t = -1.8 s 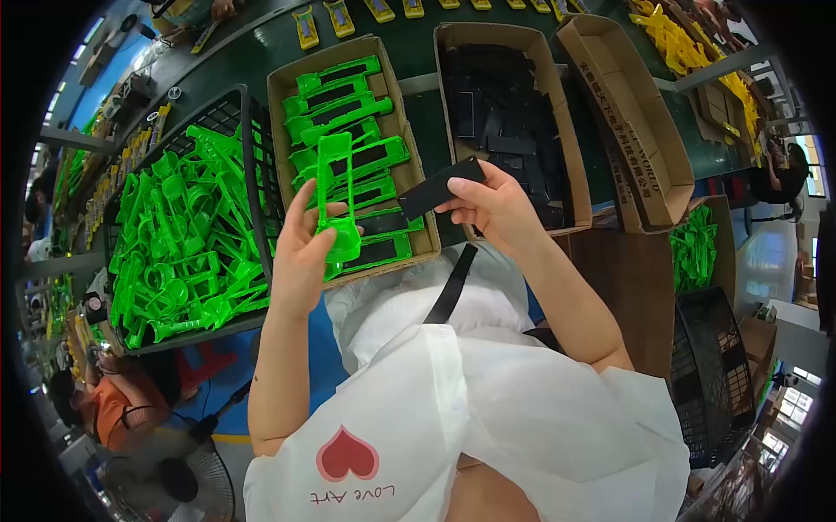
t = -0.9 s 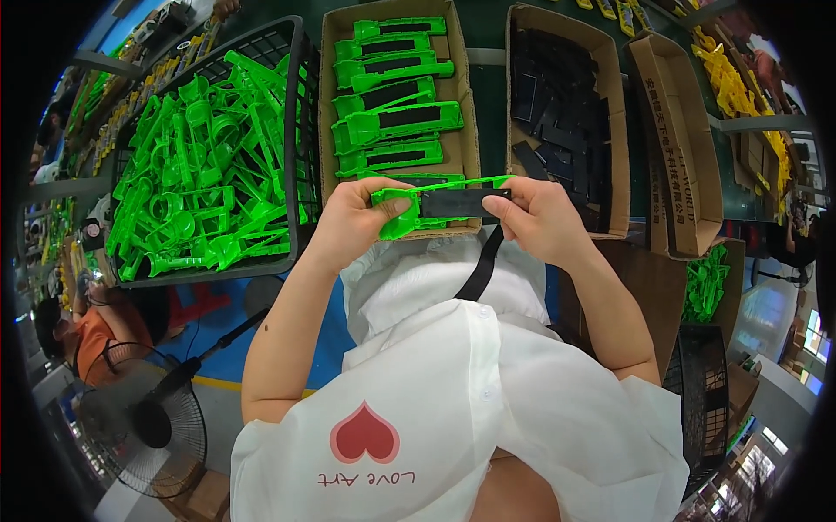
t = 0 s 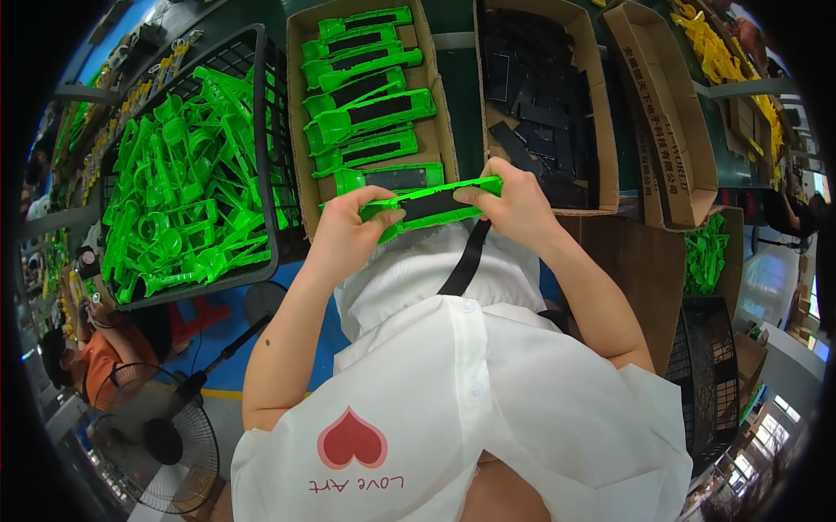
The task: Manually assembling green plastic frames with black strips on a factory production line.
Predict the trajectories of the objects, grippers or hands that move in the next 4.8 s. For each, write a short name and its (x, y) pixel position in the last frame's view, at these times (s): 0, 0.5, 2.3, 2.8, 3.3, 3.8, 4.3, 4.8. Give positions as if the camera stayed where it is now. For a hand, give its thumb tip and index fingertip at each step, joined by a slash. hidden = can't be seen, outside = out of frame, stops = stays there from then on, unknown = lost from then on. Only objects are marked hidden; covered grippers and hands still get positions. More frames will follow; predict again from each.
green plastic frame: (428, 206) (422, 164) hidden hidden hidden hidden hidden hidden
black rectangular strip: (434, 204) (426, 155) hidden hidden hidden hidden hidden hidden
green plastic frame: hidden hidden (295, 157) (435, 148) (420, 159) (425, 194) (411, 191) (389, 166)
black rectangular strip: hidden hidden (473, 140) (455, 159) (465, 173) (442, 188) (415, 188) (400, 163)
left hand: (398, 214)/(396, 203) (419, 167)/(420, 174) (263, 202)/(259, 170) (388, 174)/(400, 159) (383, 174)/(390, 160) (392, 194)/(399, 188) (375, 209)/(374, 197) (390, 164)/(378, 158)
right hand: (464, 194)/(485, 193) (458, 174)/(447, 158) (465, 157)/(467, 154) (430, 162)/(435, 165) (495, 171)/(500, 186) (467, 180)/(479, 193) (443, 170)/(468, 163) (421, 195)/(438, 160)

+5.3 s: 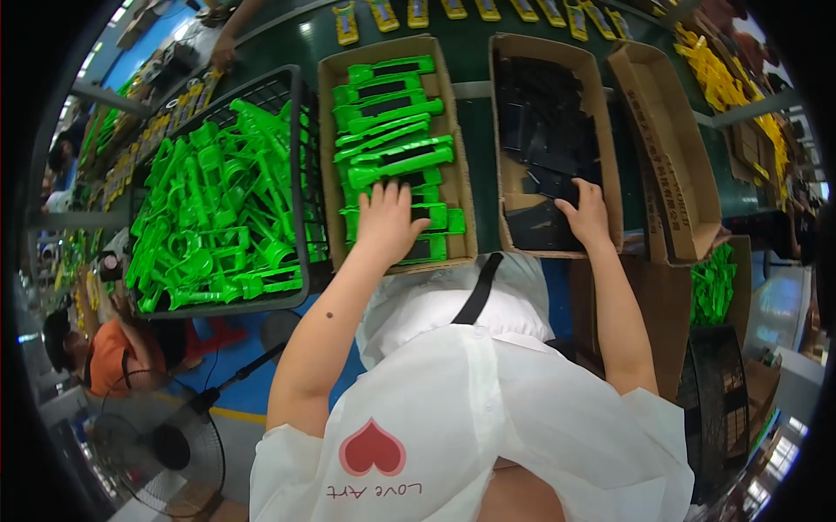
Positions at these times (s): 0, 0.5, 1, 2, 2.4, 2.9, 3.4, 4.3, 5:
green plastic frame: hidden hidden (390, 172) (442, 195) (425, 218) (438, 235) (444, 237) (395, 159) (400, 161)
black rectangular strip: hidden (575, 179) (507, 203) (473, 214) (473, 239) (456, 229) (450, 235) (402, 154) (408, 158)
left hand: (422, 219)/(404, 188) (266, 221)/(260, 220) (378, 222)/(407, 207) (408, 230)/(436, 216) (395, 230)/(400, 216) (415, 236)/(421, 233) (428, 246)/(419, 238) (401, 211)/(380, 167) (230, 207)/(211, 212)
right hand: (559, 202)/(572, 179) (567, 191)/(570, 194) (505, 224)/(531, 225) (467, 221)/(476, 223) (498, 233)/(503, 241) (476, 224)/(487, 229) (470, 229)/(493, 226) (552, 205)/(568, 200) (535, 177)/(537, 160)

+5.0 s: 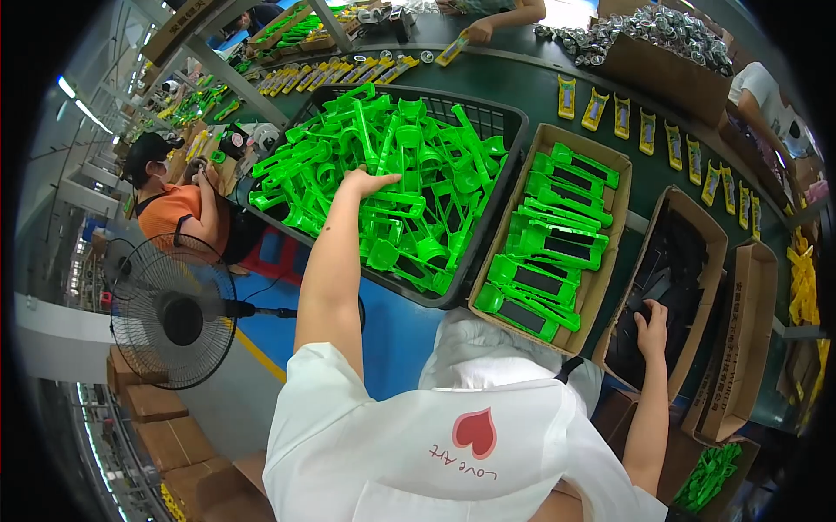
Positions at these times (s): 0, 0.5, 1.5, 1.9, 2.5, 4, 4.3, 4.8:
green plastic frame: hidden hidden hidden hidden (380, 165) (603, 287) (599, 270) (583, 321)
black rectangular strip: hidden hidden hidden hidden hidden (621, 311) (609, 326) (600, 329)
left hand: (397, 179)/(371, 169) (383, 160)/(357, 142) (366, 161)/(354, 156) (341, 174)/(308, 179) (423, 201)/(419, 176) (564, 295)/(571, 295) (566, 283)/(576, 279) (566, 309)/(569, 308)
right hand: (638, 315)/(647, 302) (636, 316)/(646, 305) (630, 316)/(641, 304) (630, 316)/(642, 305) (629, 313)/(641, 303) (606, 312)/(608, 308) (624, 338)/(617, 353) (618, 340)/(615, 352)

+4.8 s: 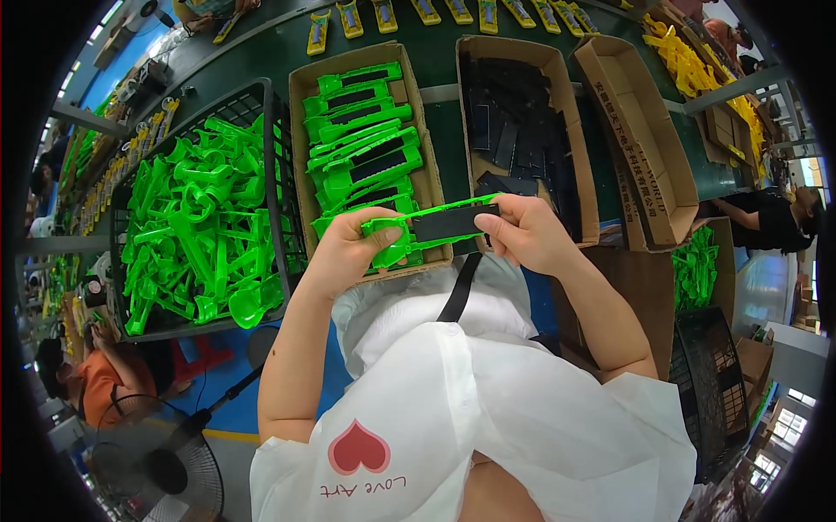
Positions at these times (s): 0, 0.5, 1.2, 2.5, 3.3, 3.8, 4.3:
green plastic frame: (428, 227) (417, 217) (414, 219) (399, 229) (407, 230) (412, 231) (438, 214)
black rectangular strip: (453, 222) (427, 217) (420, 219) (403, 226) (411, 229) (418, 230) (446, 212)
left hand: (400, 229)/(406, 224) (380, 230)/(387, 219) (373, 221)/(374, 226) (365, 235)/(365, 232) (376, 235)/(375, 237) (373, 236)/(374, 229) (420, 217)/(409, 211)
right hand: (480, 220)/(489, 233) (446, 218)/(460, 221) (435, 215)/(452, 211) (412, 219)/(430, 215) (417, 219)/(437, 212) (436, 226)/(463, 207) (467, 205)/(489, 202)

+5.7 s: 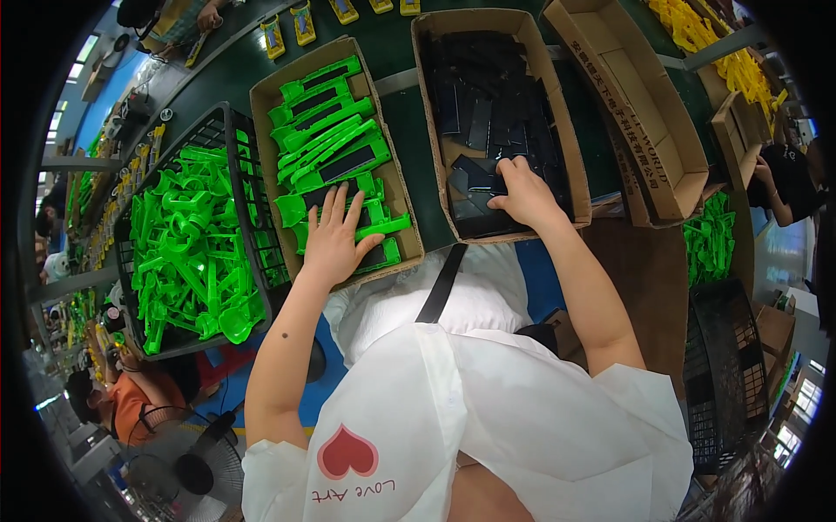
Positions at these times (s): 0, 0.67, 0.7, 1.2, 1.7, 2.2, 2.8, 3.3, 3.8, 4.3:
green plastic frame: (327, 200) (356, 189) (361, 183) (322, 201) stops
black rectangular strip: (330, 194) (371, 180) (377, 175) (351, 186) (323, 199) stops
green plastic frame: hidden hidden hidden hidden hidden (103, 269) (393, 167) (379, 177) (389, 211) (400, 237)
black rectangular strip: hidden hidden hidden hidden (490, 175) (482, 165) (439, 228) (437, 197) (423, 233) (414, 230)
left hand: (379, 235)/(358, 191) (344, 195)/(332, 166) (343, 195)/(332, 165) (218, 267)/(214, 252) (181, 247)/(166, 235) (108, 293)/(109, 284) (373, 212)/(397, 198) (361, 220)/(384, 205) (360, 232)/(364, 216) (376, 240)/(380, 232)
right hand: (493, 205)/(502, 172) (473, 205)/(486, 176) (474, 204)/(488, 174) (476, 202)/(488, 175) (501, 193)/(509, 171) (494, 172)/(503, 165) (441, 205)/(434, 201) (431, 201)/(433, 196) (456, 220)/(467, 237) (442, 220)/(458, 229)

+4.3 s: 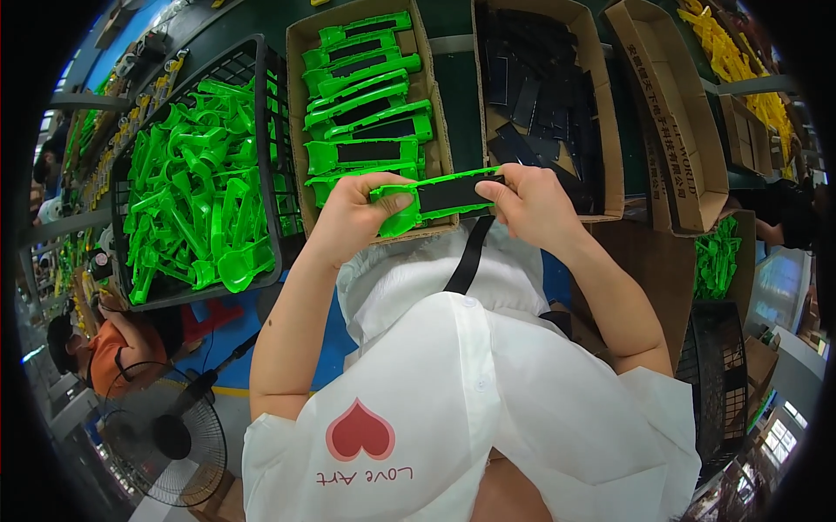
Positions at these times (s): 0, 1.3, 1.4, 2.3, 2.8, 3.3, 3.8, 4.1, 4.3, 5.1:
green plastic frame: (438, 200) (364, 150) (368, 141) (360, 144) (360, 144) (360, 144) (360, 144) (360, 144) (360, 144) hidden
black rectangular strip: (457, 193) (369, 150) (373, 138) (364, 142) (364, 142) (364, 142) (364, 142) (364, 142) (364, 142) hidden
green plastic frame: hidden hidden hidden (141, 198) (391, 175) (406, 171) (432, 204) (430, 206) (435, 206) (378, 164)
black rectangular strip: hidden hidden hidden (569, 134) (500, 152) (490, 181) (453, 197) (446, 199) (442, 202) (388, 162)
left hand: (409, 199)/(413, 191) (392, 203)/(385, 160) (395, 186)/(381, 148) (125, 203)/(131, 199) (386, 204)/(371, 147) (380, 181)/(384, 173) (397, 207)/(404, 202) (400, 208)/(407, 200) (391, 209)/(399, 200) (394, 169)/(368, 132)
right hand: (482, 188)/(495, 200) (510, 162)/(525, 146) (515, 158)/(530, 143) (555, 128)/(546, 121) (501, 150)/(487, 151) (506, 186)/(515, 189) (475, 192)/(486, 204) (468, 193)/(496, 192) (469, 194)/(500, 188) (459, 171)/(463, 153)

